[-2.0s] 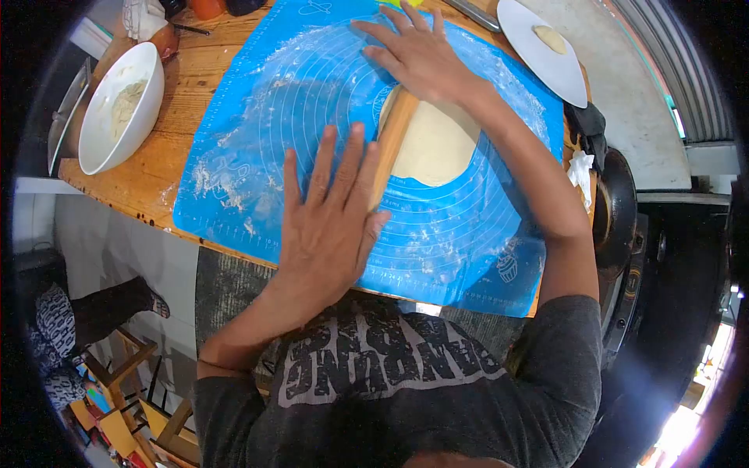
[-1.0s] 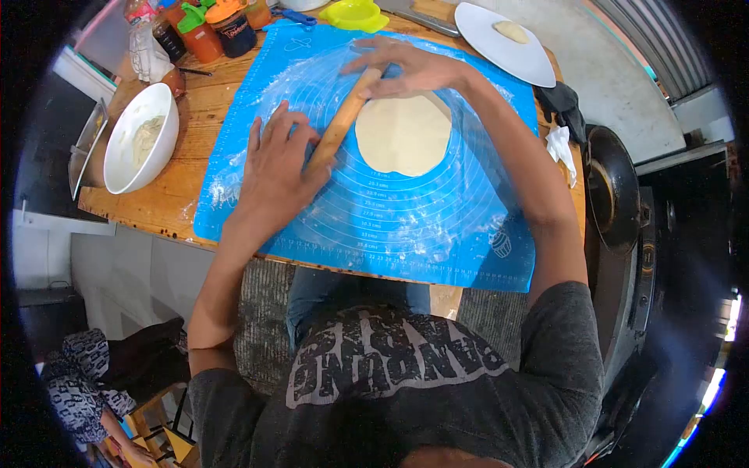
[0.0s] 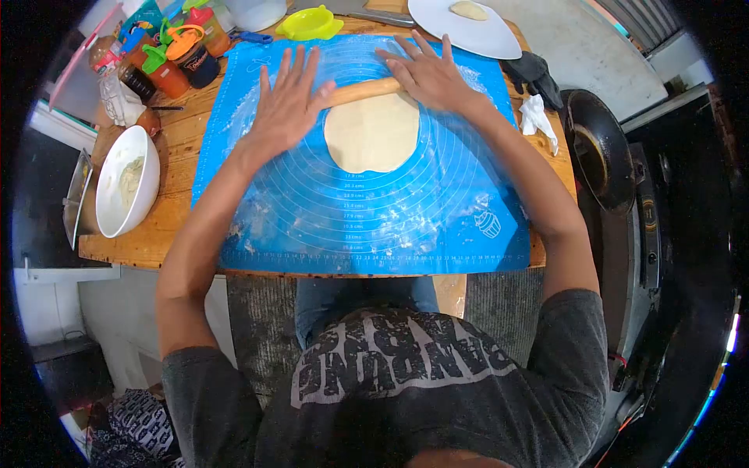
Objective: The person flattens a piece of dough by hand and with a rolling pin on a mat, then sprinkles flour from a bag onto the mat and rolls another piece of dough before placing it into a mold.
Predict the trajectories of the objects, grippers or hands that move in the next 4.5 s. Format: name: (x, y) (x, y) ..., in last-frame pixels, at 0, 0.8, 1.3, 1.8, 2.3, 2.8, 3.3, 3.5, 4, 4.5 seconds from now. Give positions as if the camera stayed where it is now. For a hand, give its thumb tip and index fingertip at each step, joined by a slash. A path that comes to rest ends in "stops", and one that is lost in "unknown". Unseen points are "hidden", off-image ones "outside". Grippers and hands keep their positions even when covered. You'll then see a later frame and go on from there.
wooden rolling pin: (363, 90) (397, 103) (415, 91) (373, 112) (345, 91) (379, 40) (460, 73) stops
left hand: (328, 88)/(314, 48) (383, 96)/(389, 74) (411, 60)/(421, 31) (360, 182)/(353, 118) (339, 117)/(306, 75) (345, 101)/(341, 83) (352, 89)/(344, 88) (351, 91)/(347, 88) (347, 85)/(348, 78) (350, 100)/(349, 86)
right hand: (389, 70)/(381, 49) (436, 120)/(440, 104) (434, 103)/(442, 66) (414, 106)/(391, 86) (358, 62)/(348, 44) (416, 58)/(412, 42) (452, 88)/(449, 66) (430, 108)/(424, 84) (381, 89)/(373, 73) (375, 91)/(364, 77)

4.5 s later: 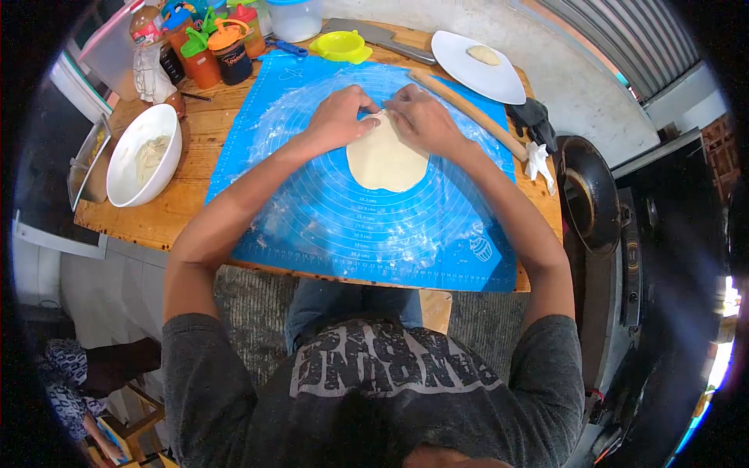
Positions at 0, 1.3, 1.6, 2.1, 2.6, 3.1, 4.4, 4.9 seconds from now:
left hand: (373, 123)/(373, 111) (379, 122)/(379, 113) (378, 122)/(377, 113) (374, 137)/(376, 94) (376, 136)/(382, 107) (372, 130)/(380, 118) (374, 83)/(377, 60) (366, 64)/(363, 61)
right hand: (396, 118)/(388, 105) (399, 120)/(392, 109) (399, 120)/(395, 107) (402, 126)/(402, 114) (402, 126)/(403, 117) (398, 143)/(394, 124) (380, 134)/(364, 118) (383, 136)/(369, 121)

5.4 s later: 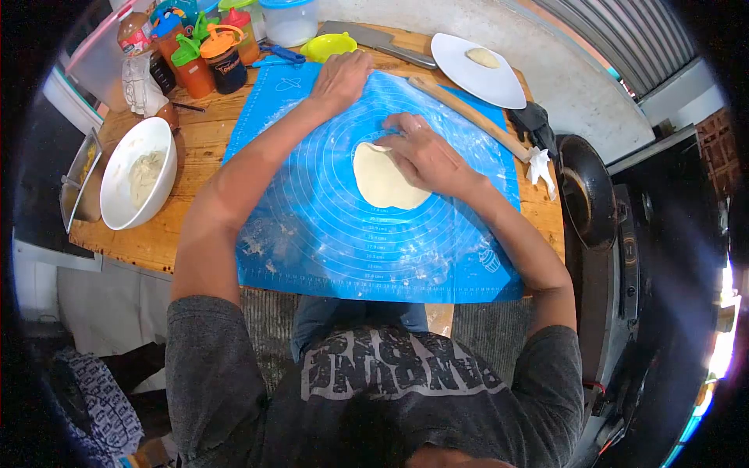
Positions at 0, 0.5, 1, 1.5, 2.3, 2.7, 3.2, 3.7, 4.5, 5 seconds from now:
left hand: (371, 70)/(365, 67) (368, 69)/(363, 67) (361, 72)/(362, 69) (362, 75)/(363, 72) (366, 75)/(361, 71) (366, 74)/(360, 70) (365, 74)/(360, 70) (363, 71)/(362, 67) (344, 128)/(362, 109) (344, 128)/(361, 110)
right hand: (397, 153)/(382, 139) (401, 158)/(387, 139) (404, 163)/(392, 144) (404, 166)/(383, 145) (418, 170)/(411, 137) (414, 170)/(402, 135) (393, 176)/(391, 147) (384, 172)/(382, 140) (380, 176)/(370, 158) (365, 198)/(351, 169)

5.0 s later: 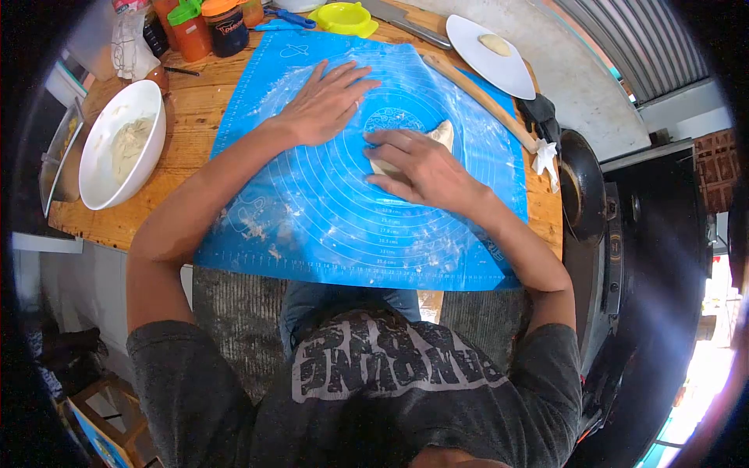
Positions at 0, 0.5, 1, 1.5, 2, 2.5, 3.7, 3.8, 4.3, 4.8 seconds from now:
small piece of dough: (410, 154) (421, 156) (447, 151) (407, 117) (411, 128) (412, 115) (436, 119) (434, 124) (439, 111) (457, 124)
right hand: (380, 177)/(367, 145) (405, 177)/(396, 150) (429, 157)/(426, 127) (410, 115)/(401, 97) (412, 125)/(397, 107) (397, 106)/(399, 96) (432, 120)/(430, 111) (427, 124)/(432, 112) (417, 121)/(441, 104) (459, 118)/(462, 109)

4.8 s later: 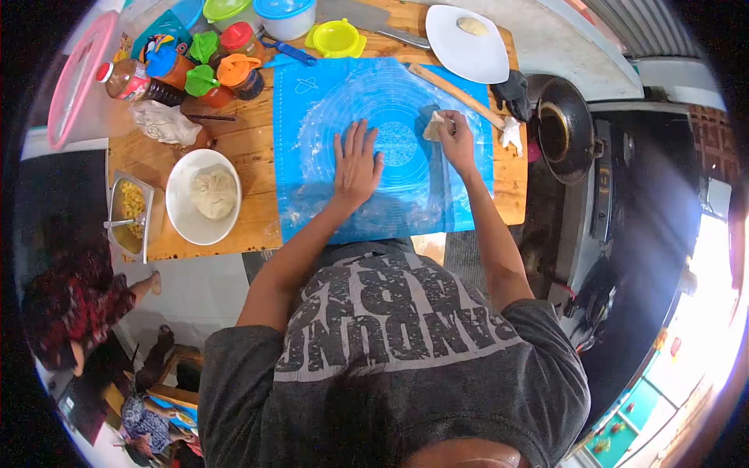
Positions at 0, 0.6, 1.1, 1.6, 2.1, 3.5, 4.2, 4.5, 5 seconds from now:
small piece of dough: (437, 126) (430, 121) (302, 173) (216, 193) (215, 179) (206, 181) stops
clear and brown flour bag: (172, 126) (172, 126) (172, 126) (172, 126) (162, 128) (431, 218) (437, 219) (434, 216) (389, 160)
left hand: (381, 154)/(375, 131) (370, 149)/(363, 130) (290, 166)/(299, 156) (206, 194)/(202, 186) (229, 183)/(210, 160) (417, 188)/(429, 192) (421, 182)/(441, 193) (422, 181)/(438, 191) (364, 126)/(375, 87)
right hand: (437, 123)/(440, 115) (422, 124)/(425, 110) (304, 187)/(306, 181) (224, 173)/(244, 166) (167, 128)/(189, 125) (456, 191)/(452, 185) (463, 184)/(454, 180) (465, 190)/(459, 180) (452, 178)/(436, 156)

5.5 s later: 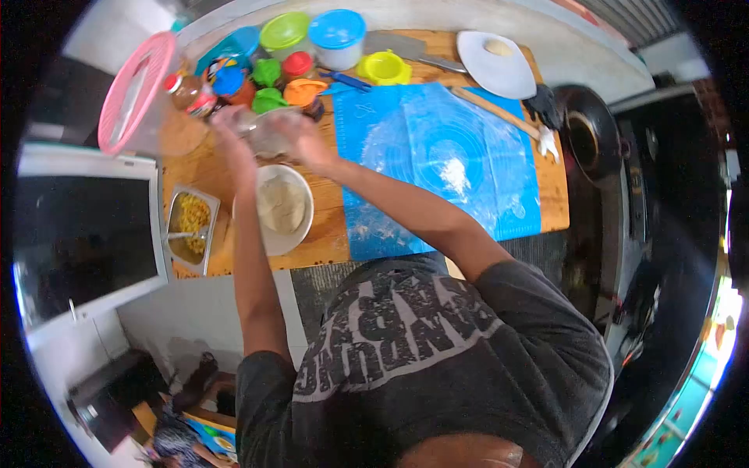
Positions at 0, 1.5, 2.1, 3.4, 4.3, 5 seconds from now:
small piece of dough: (273, 195) (273, 195) (273, 195) (271, 195) (268, 211) (248, 210)
left hand: (216, 116)/(237, 108) (382, 189)/(376, 167) (380, 189)/(376, 165) (289, 192)/(277, 181) (278, 209)/(269, 199) (268, 209)/(256, 196)
right hand: (276, 118)/(264, 125) (413, 150)/(434, 120) (435, 146)/(455, 121) (428, 164)/(432, 163) (440, 181)/(443, 181) (447, 180)/(449, 182)

